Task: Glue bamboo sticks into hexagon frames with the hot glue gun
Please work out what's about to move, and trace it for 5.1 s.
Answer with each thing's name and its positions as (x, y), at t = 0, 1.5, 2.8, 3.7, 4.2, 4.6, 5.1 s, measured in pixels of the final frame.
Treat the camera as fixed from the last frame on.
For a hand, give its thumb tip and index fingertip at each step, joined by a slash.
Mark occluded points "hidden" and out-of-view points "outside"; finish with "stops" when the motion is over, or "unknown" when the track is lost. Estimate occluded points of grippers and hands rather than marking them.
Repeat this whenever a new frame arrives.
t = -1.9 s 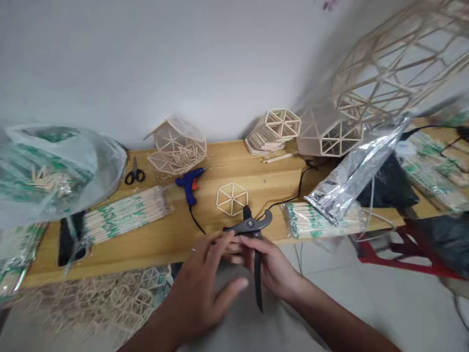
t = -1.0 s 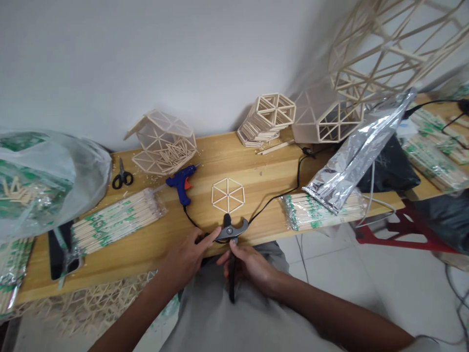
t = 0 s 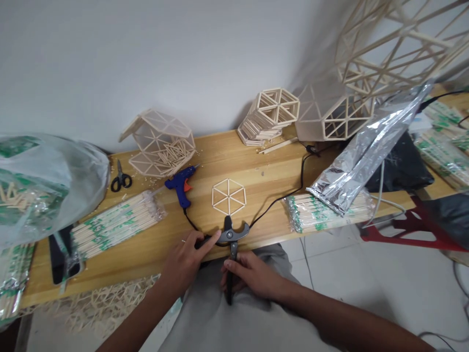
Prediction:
black-handled cutting shears: (230, 236) (233, 235) (229, 235) (228, 234) (231, 236) (239, 232) (236, 232)
left hand: (195, 248)/(219, 232) (197, 253)/(221, 234) (196, 246)/(219, 233) (194, 241)/(217, 229) (193, 247)/(219, 233) (214, 249)/(226, 233) (212, 249)/(226, 233)
right hand: (223, 260)/(224, 277) (228, 253)/(227, 273) (224, 252)/(223, 271) (220, 251)/(217, 269) (225, 253)/(223, 270) (237, 247)/(242, 273) (238, 244)/(240, 266)

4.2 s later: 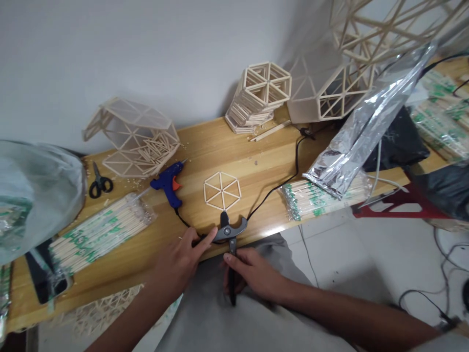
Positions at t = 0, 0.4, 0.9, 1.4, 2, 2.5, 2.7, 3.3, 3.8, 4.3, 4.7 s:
black-handled cutting shears: (227, 233) (235, 227) (232, 228) (242, 225) (248, 215) (252, 218) (215, 217) (91, 210) (92, 215) (87, 213) (87, 213)
left hand: (189, 248)/(215, 230) (211, 247)/(222, 229) (209, 248)/(223, 230) (226, 246)/(232, 229) (231, 236)/(241, 218) (239, 245)/(244, 219) (201, 246)/(201, 221) (75, 240)/(65, 228) (68, 242)/(69, 232) (201, 198)/(209, 188) (207, 193)/(211, 195)
right hand: (222, 253)/(222, 268) (233, 244)/(242, 269) (235, 241)/(239, 262) (247, 238)/(256, 260) (258, 224)/(260, 239) (270, 231)/(277, 257) (257, 210)/(259, 229) (236, 177)/(235, 178) (237, 176)/(235, 180) (235, 176)/(233, 179) (231, 173)/(226, 176)

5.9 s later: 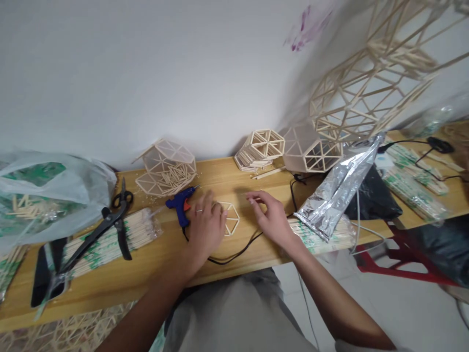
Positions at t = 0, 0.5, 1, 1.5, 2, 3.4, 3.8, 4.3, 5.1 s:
hexagonal bamboo stick frame: (224, 218) (223, 218) (220, 219) (222, 219) (222, 219) (216, 222) (222, 214) (234, 206) (244, 199)
blue hot glue gun: (179, 200) (179, 200) (179, 200) (179, 200) (179, 200) (179, 200) (179, 201) (178, 207) (187, 213)
left hand: (226, 214)/(224, 213) (208, 222)/(212, 222) (199, 222)/(202, 220) (216, 222)/(217, 216) (196, 222)/(197, 231) (216, 226)/(221, 234) (188, 211)/(180, 218) (180, 221)/(173, 215) (192, 218)/(197, 227)
right hand: (252, 198)/(246, 197) (238, 212)/(235, 215) (223, 220)/(224, 206) (226, 218)/(228, 217) (223, 232)/(225, 227) (220, 217)/(223, 216) (227, 212)/(230, 213) (239, 207)/(243, 205) (244, 202)/(247, 197)

